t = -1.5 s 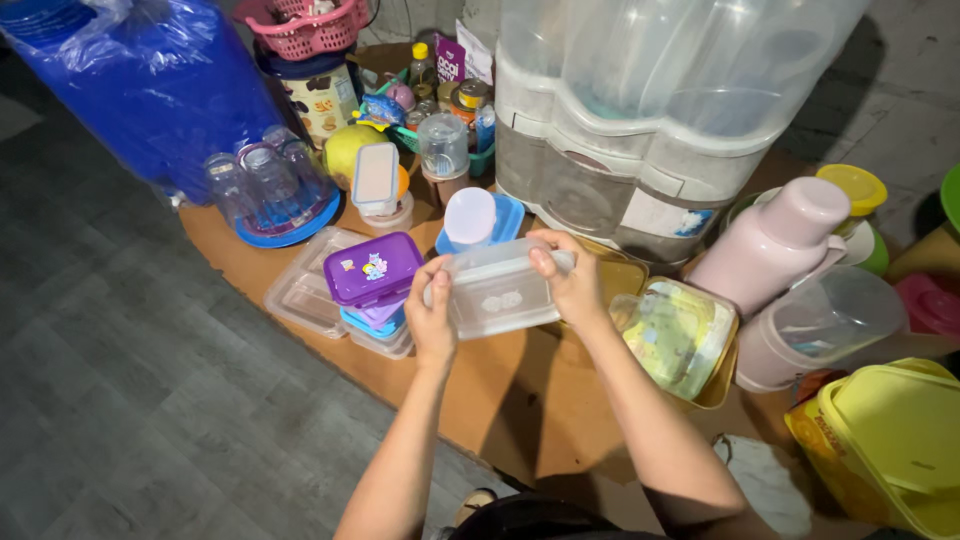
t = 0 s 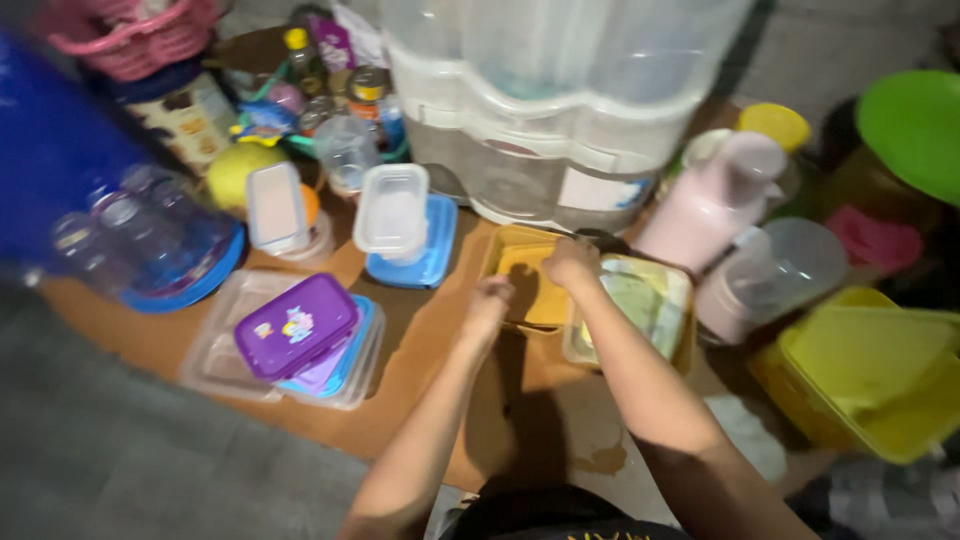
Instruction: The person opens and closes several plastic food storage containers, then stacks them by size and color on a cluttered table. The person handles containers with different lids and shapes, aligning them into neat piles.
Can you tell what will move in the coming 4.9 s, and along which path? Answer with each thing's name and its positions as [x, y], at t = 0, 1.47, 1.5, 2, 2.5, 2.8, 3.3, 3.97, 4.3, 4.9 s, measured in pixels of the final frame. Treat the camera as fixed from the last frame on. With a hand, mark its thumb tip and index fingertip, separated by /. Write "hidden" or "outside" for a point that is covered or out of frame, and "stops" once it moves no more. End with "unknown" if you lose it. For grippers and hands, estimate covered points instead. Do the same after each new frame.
yellow ice cream tub with avocado label: [530, 279] [481, 332] [481, 336] [481, 346] [490, 326] [492, 318] [514, 331] [500, 276] [506, 304] [516, 328]
left hand: [510, 287]/[509, 280] [435, 323]/[427, 317] [435, 328]/[427, 322] [434, 346]/[426, 349] [441, 325]/[432, 312] [441, 321]/[414, 259] [477, 380]/[425, 285] [389, 331]/[382, 284] [482, 378]/[431, 282] [514, 384]/[462, 291]
right hand: [545, 259]/[556, 241] [521, 313]/[534, 298] [520, 317]/[531, 303] [524, 328]/[529, 333] [525, 306]/[546, 280] [543, 323]/[542, 248] [590, 356]/[571, 248] [565, 301]/[575, 226] [552, 363]/[570, 245] [511, 386]/[531, 268]

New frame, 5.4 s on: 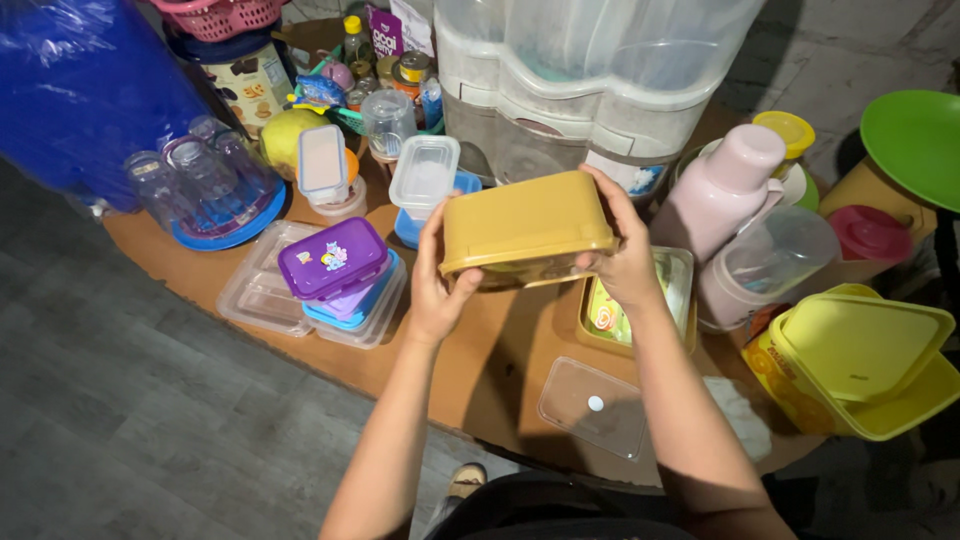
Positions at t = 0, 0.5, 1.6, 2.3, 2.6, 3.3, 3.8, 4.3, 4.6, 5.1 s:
yellow ice cream tub with avocado label: [525, 229] [518, 244] [532, 233] [515, 231] [522, 226] [534, 267] [500, 252] [523, 267] [532, 237] [512, 228]
left hand: [481, 276]/[441, 203] [506, 273]/[471, 218] [481, 284]/[439, 202] [437, 217]/[455, 228] [429, 222]/[451, 226] [483, 227]/[474, 224] [412, 233]/[440, 232] [452, 243]/[445, 241] [501, 263]/[473, 255] [488, 255]/[463, 232]
right hand: [584, 265]/[585, 171] [569, 264]/[573, 189] [583, 270]/[605, 181] [589, 211]/[577, 202] [588, 214]/[579, 210] [582, 206]/[573, 204] [572, 241]/[563, 232] [582, 221]/[569, 226] [587, 242]/[571, 249] [532, 277]/[538, 267]

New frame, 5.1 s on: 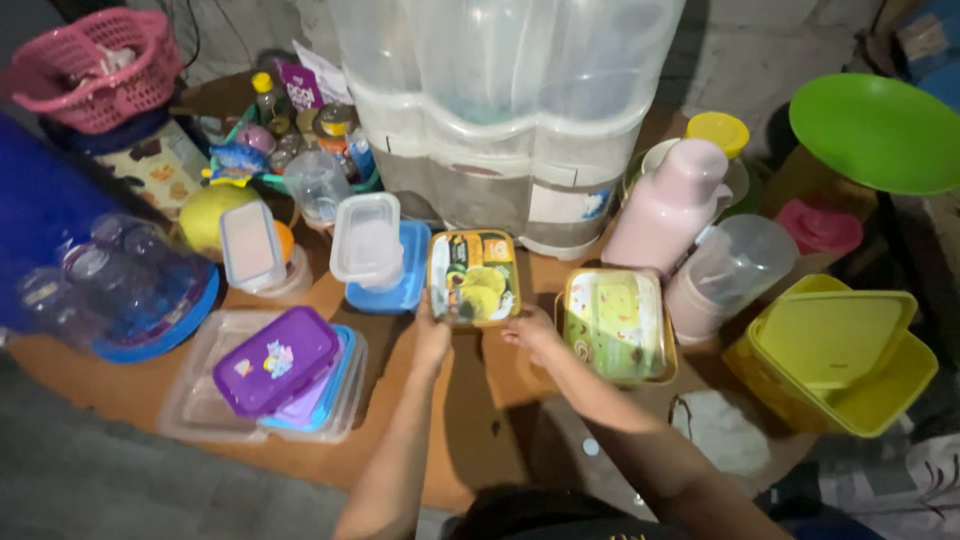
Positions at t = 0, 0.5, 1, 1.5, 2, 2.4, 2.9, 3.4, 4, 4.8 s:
yellow ice cream tub with avocado label: [474, 278] [489, 300] stops
clear rectangular container base: [615, 321] [614, 319] [616, 323] [629, 303] [547, 313] [549, 316] [550, 307] [563, 304] [551, 318] [537, 331]
clear lid with white valve: [590, 447] [590, 447] [585, 442] [488, 339] [487, 311] [514, 314] [526, 305] [539, 301] [550, 321] [542, 338]
left hand: [454, 307]/[424, 286] [560, 344]/[563, 343] [579, 459]/[584, 399] [482, 350]/[491, 306] [494, 313]/[479, 263] [531, 326]/[490, 261] [550, 331]/[502, 256] [566, 327]/[515, 249] [530, 300]/[474, 252] [509, 278]/[506, 265]
right hand: [504, 319]/[508, 306] [637, 300]/[649, 284] [651, 335]/[660, 336] [663, 301]/[638, 288] [538, 336]/[563, 267] [531, 344]/[560, 253] [556, 312]/[567, 248] [561, 301]/[577, 248] [571, 301]/[569, 257] [546, 283]/[554, 262]

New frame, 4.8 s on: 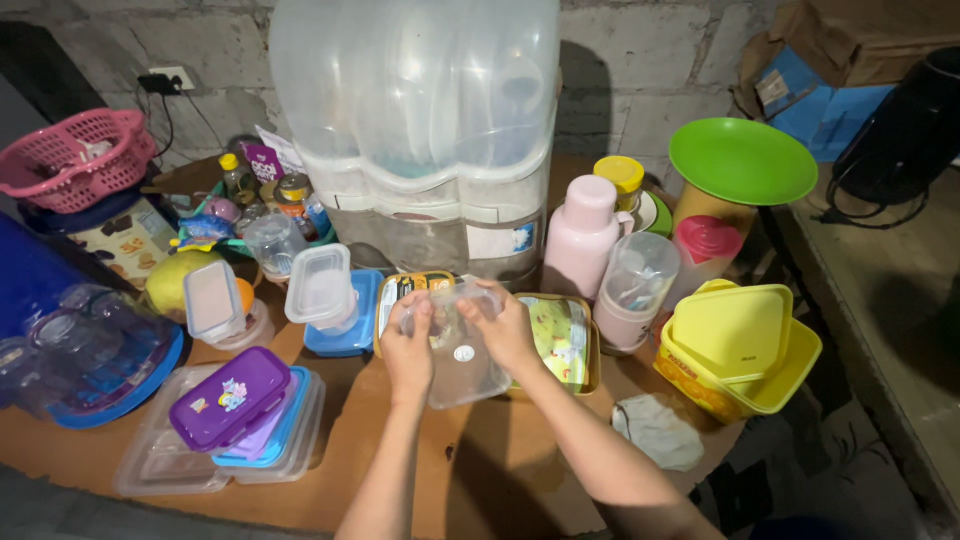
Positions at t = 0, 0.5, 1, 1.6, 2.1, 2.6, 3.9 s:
clear rectangular container base: [454, 343] [466, 299] [453, 322] [426, 305] [451, 325] [442, 307] [418, 307]
clear lid with white valve: [462, 351] [466, 303] [458, 331] [430, 318] [453, 340] [442, 316] [417, 303]
left hand: [429, 302]/[429, 293] [409, 298]/[411, 283] [413, 295]/[408, 288] [380, 293]/[391, 281] [430, 289]/[429, 285] [407, 299]/[398, 282] [415, 322]/[391, 314]
right hand: [462, 304]/[472, 288] [526, 276]/[516, 262] [504, 266]/[491, 261] [508, 291]/[501, 268] [480, 276]/[474, 267] [526, 271]/[505, 245] [472, 335]/[472, 323]

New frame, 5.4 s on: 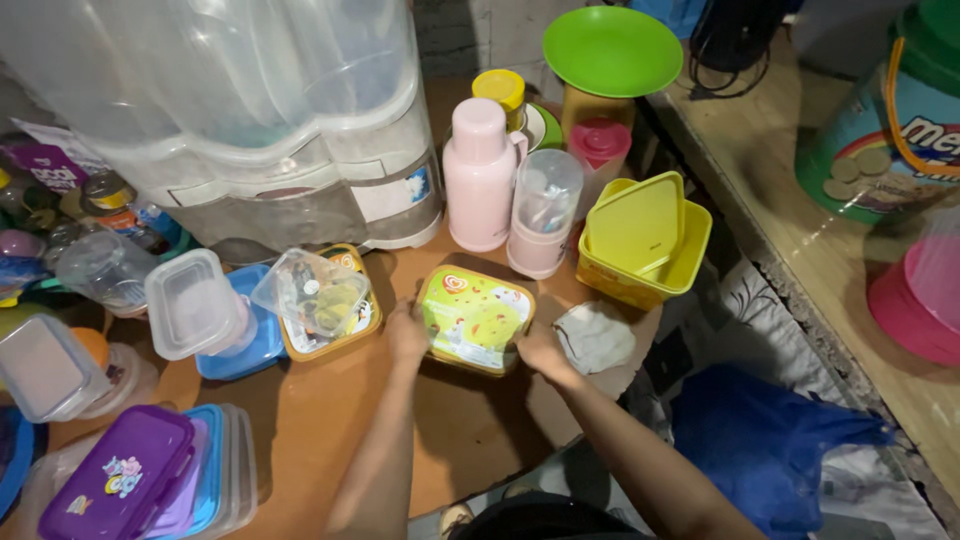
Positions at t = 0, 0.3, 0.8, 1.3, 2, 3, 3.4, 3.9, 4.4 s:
yellow ice cream tub with light green label: [473, 318] [474, 323] [484, 273] [466, 271] [431, 291] [410, 297] [416, 303] [405, 265] [419, 278]
left hand: [417, 307]/[415, 302] [418, 315]/[418, 306] [435, 291]/[424, 260] [433, 301]/[386, 240] [389, 317]/[319, 260] [397, 326]/[319, 252] [410, 307]/[337, 262] [311, 314]/[300, 271] [435, 302]/[366, 237]
right hand: [514, 331]/[521, 325] [519, 333]/[514, 327] [536, 302]/[526, 273] [521, 285]/[525, 211] [481, 287]/[485, 207] [442, 274]/[440, 201] [450, 273]/[445, 202] [496, 216]/[473, 171] [433, 284]/[447, 194]

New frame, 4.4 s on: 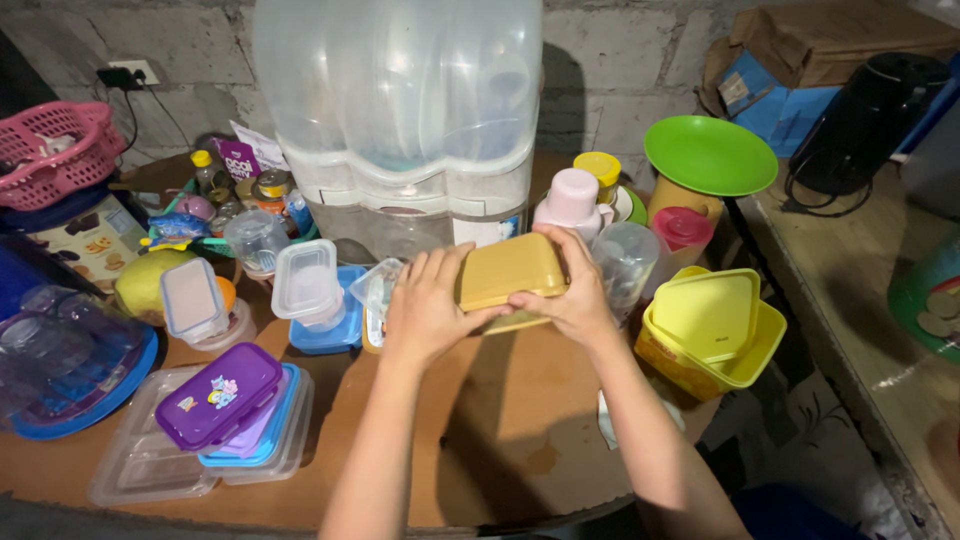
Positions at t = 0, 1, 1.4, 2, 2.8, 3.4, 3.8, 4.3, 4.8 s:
yellow ice cream tub with light green label: [507, 280] [510, 307] [508, 309] [501, 295] [513, 303] [507, 266] [497, 276] [513, 311] [499, 309]
left hand: [509, 312]/[468, 246] [520, 308]/[489, 248] [504, 287]/[478, 238] [455, 269]/[454, 234] [511, 318]/[485, 251] [437, 268]/[421, 235] [427, 273]/[412, 232] [502, 312]/[489, 246] [420, 264]/[427, 246]
right hand: [511, 298]/[541, 228] [500, 312]/[503, 243] [521, 298]/[528, 244] [539, 274]/[535, 223] [509, 285]/[509, 252] [578, 244]/[577, 188] [567, 250]/[562, 211] [492, 306]/[508, 234] [547, 249]/[534, 228]

